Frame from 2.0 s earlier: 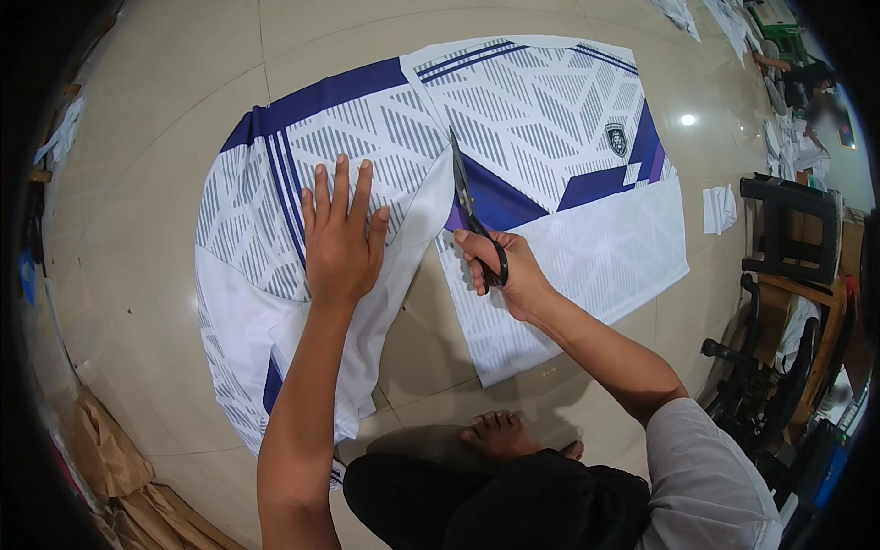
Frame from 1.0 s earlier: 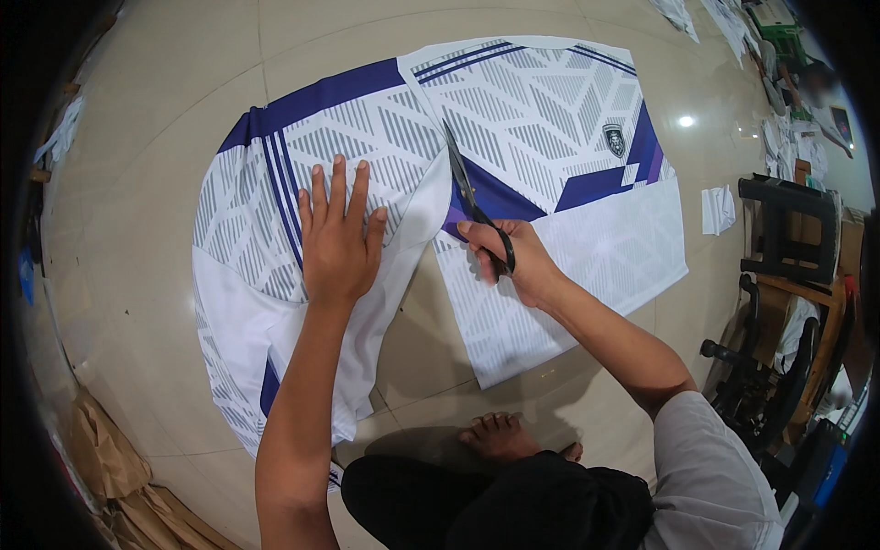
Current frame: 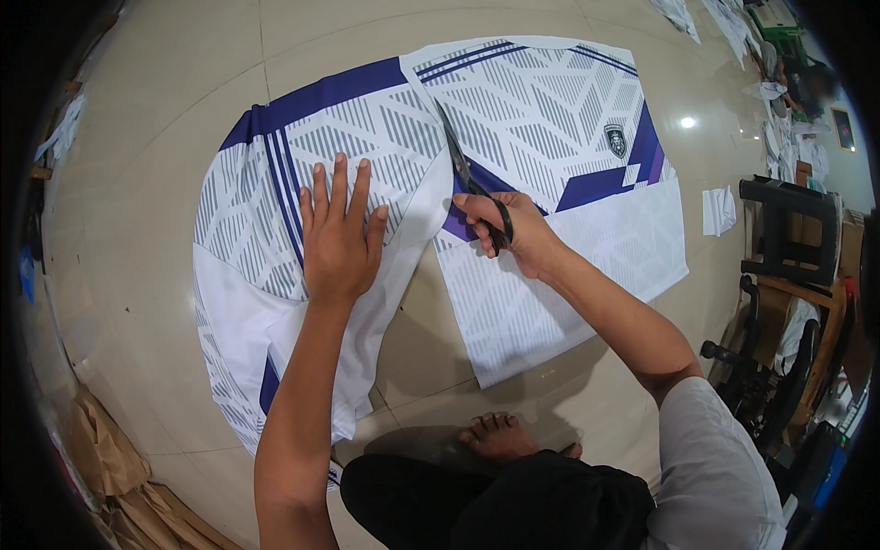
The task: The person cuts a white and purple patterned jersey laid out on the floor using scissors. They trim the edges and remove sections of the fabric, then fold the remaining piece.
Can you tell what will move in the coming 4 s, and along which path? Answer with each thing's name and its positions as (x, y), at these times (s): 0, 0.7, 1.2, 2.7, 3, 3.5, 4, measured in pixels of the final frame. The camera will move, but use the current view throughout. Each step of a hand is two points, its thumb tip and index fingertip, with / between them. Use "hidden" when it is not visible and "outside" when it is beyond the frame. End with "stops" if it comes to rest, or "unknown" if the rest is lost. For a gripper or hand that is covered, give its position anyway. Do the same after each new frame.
black scissors: (466, 181) (463, 172) (460, 162) (456, 133) (451, 124) (450, 123) (447, 117)
right hand: (456, 200)/(475, 222) (453, 192)/(474, 212) (451, 185)/(474, 202) (447, 155)/(469, 171) (441, 140)/(461, 159) (439, 138)/(459, 157) (434, 133)/(456, 150)

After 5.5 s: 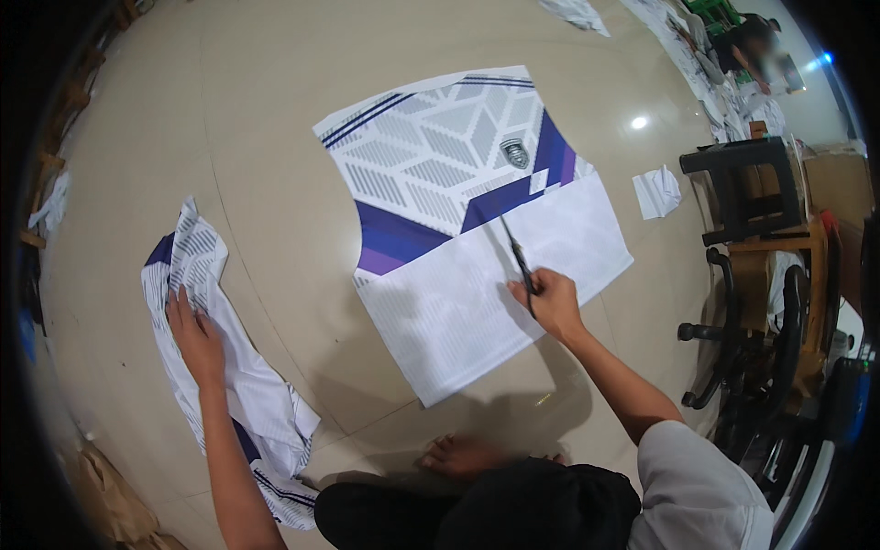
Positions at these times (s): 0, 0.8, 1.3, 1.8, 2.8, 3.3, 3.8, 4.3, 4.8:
black scissors: (521, 264) (638, 358) (631, 360) (637, 367) stops
white and purple jersey panel with crest: (467, 231) (512, 212) (506, 210) (432, 244) (452, 341) (413, 337) (431, 335) (443, 331) (462, 334)
white and purple patterned fabric offcut: (231, 360) (248, 409) stops
left hand: (207, 307)/(191, 282) (388, 331)/(365, 326) (353, 330)/(340, 319) (307, 326)/(276, 304) (316, 447)/(307, 439) (344, 366)/(328, 375) (369, 365)/(342, 372) (353, 377)/(333, 377) (337, 387)/(326, 380)
right hand: (513, 287)/(536, 299) (604, 361)/(616, 366) (591, 374)/(607, 366) (567, 354)/(579, 342) (489, 366)/(491, 352) (512, 310)/(517, 312) (519, 330)/(519, 325) (545, 326)/(555, 319) (562, 330)/(558, 330)

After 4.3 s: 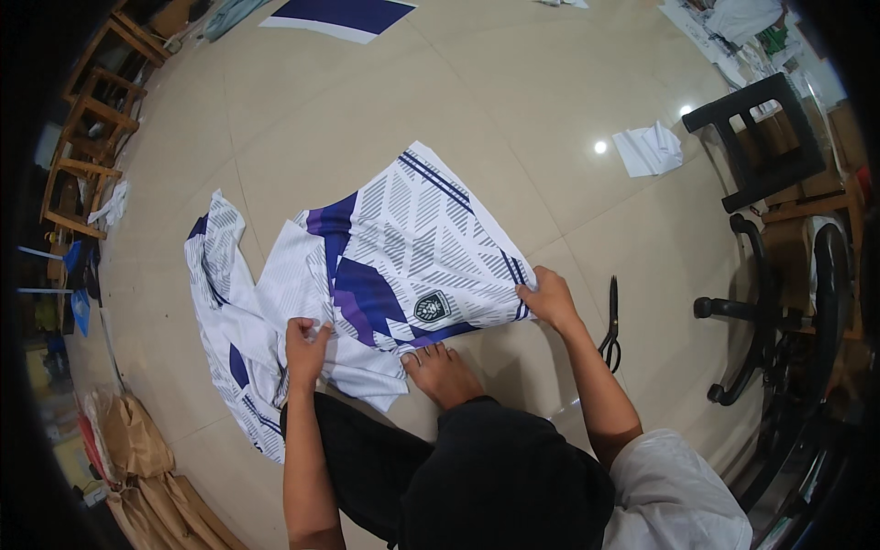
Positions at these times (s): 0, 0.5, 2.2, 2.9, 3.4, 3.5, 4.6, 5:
white and purple jersey panel with crest: (378, 275) (387, 274) (291, 176) (302, 202) (346, 251) (345, 256) (351, 222) (356, 228)
left hand: (329, 326)/(315, 326) (318, 335)/(310, 330) (61, 229)/(59, 219) (145, 363)/(141, 341) (264, 371)/(265, 358) (267, 376)/(268, 365) (217, 234)/(216, 236) (236, 212)/(235, 214)
right hand: (513, 288)/(530, 283) (524, 289)/(524, 291) outside (526, 166)/(513, 131) (501, 261)/(495, 240) (506, 266)/(500, 249) (483, 142)/(496, 168) (467, 160)/(478, 154)

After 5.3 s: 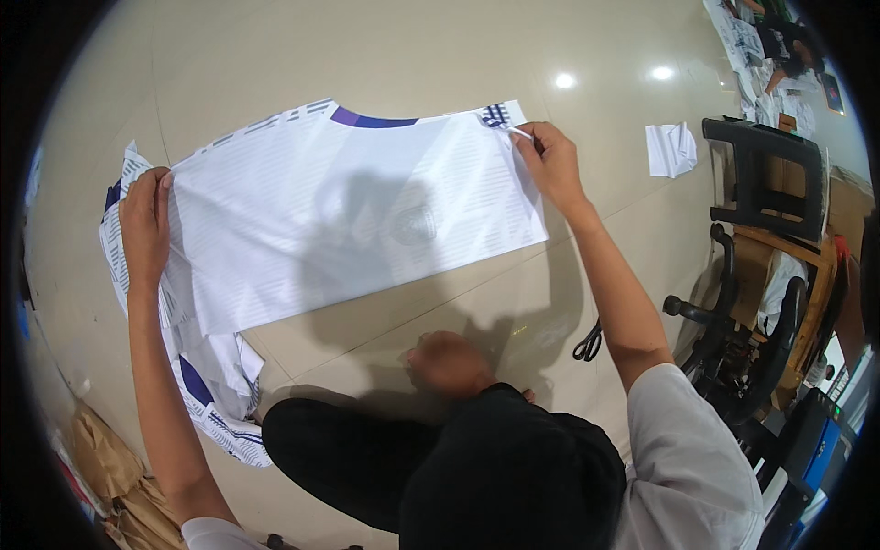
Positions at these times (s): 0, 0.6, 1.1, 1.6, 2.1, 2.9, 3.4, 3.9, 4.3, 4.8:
white and purple jersey panel with crest: (351, 213) (377, 215) (366, 213) (385, 216) (384, 211) (392, 219) stops
left hand: (164, 177)/(162, 176) (185, 173)/(176, 180) (197, 176)/(179, 157) (395, 267)/(373, 220) (308, 154)/(291, 134) (304, 133)/(300, 118) (322, 164)/(305, 128) (328, 170)/(312, 130) (344, 184)/(327, 140) (352, 187)/(332, 141)
right hand: (518, 135)/(521, 130) (524, 149)/(527, 132) (526, 138)/(525, 130) (523, 169)/(538, 145) (515, 146)/(520, 124) (513, 135)/(530, 117) (512, 140)/(531, 119) (514, 144)/(535, 120) (521, 146)/(540, 124) (522, 145)/(542, 125)

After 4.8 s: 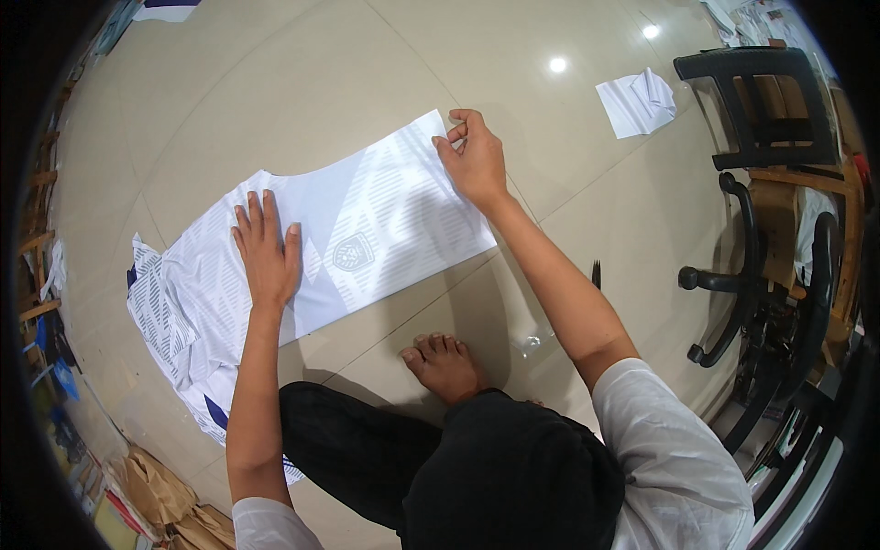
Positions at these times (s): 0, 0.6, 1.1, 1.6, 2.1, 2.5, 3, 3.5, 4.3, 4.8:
left hand: (295, 225)/(270, 192) (431, 200)/(422, 155) unknown
right hand: (438, 142)/(456, 117) (461, 184)/(482, 144) (461, 182)/(481, 145) (461, 182)/(481, 146) (467, 204)/(485, 169) (471, 206)/(485, 172) (474, 213)/(486, 178) (471, 253)/(479, 221) (392, 209)/(407, 160) (362, 209)/(371, 159)

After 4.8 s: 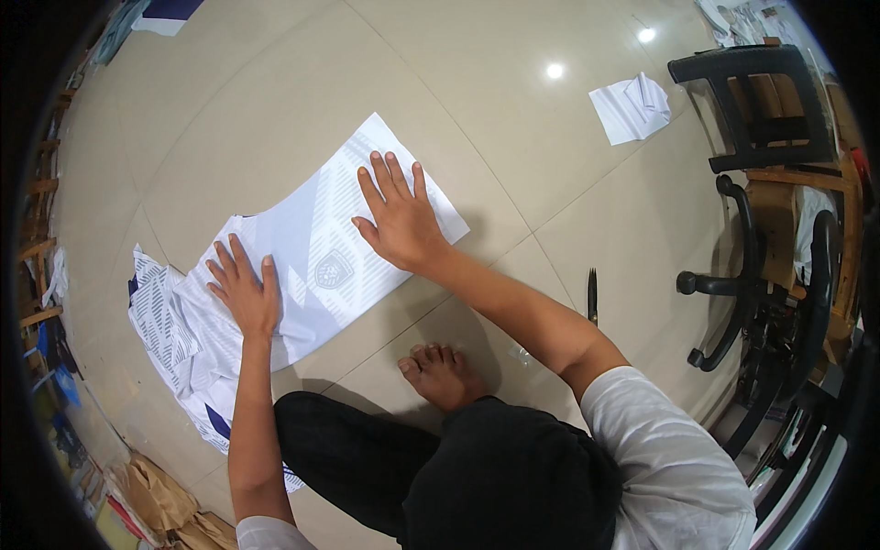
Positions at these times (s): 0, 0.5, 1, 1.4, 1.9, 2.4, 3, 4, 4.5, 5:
white and purple jersey panel with crest: (309, 261) (327, 260) (306, 268) (304, 266) (306, 265) (319, 258) (327, 257) (301, 262) stops
left hand: (268, 259)/(234, 234) (321, 229)/(294, 196) (233, 228)/(226, 226) (229, 225)/(227, 231) (228, 222)/(223, 229) (327, 228)/(293, 196) (317, 230)/(280, 203) (414, 236)/(374, 199) (421, 242)/(385, 201) (415, 232)/(393, 188)
right hand: (359, 221)/(366, 171) (368, 224)/(390, 174) (367, 225)/(390, 174) (367, 226)/(390, 175) (368, 226)/(389, 175) (368, 226)/(391, 173) (389, 206)/(415, 159) (443, 273)/(461, 225) (455, 230)/(465, 218) (458, 229)/(464, 231)

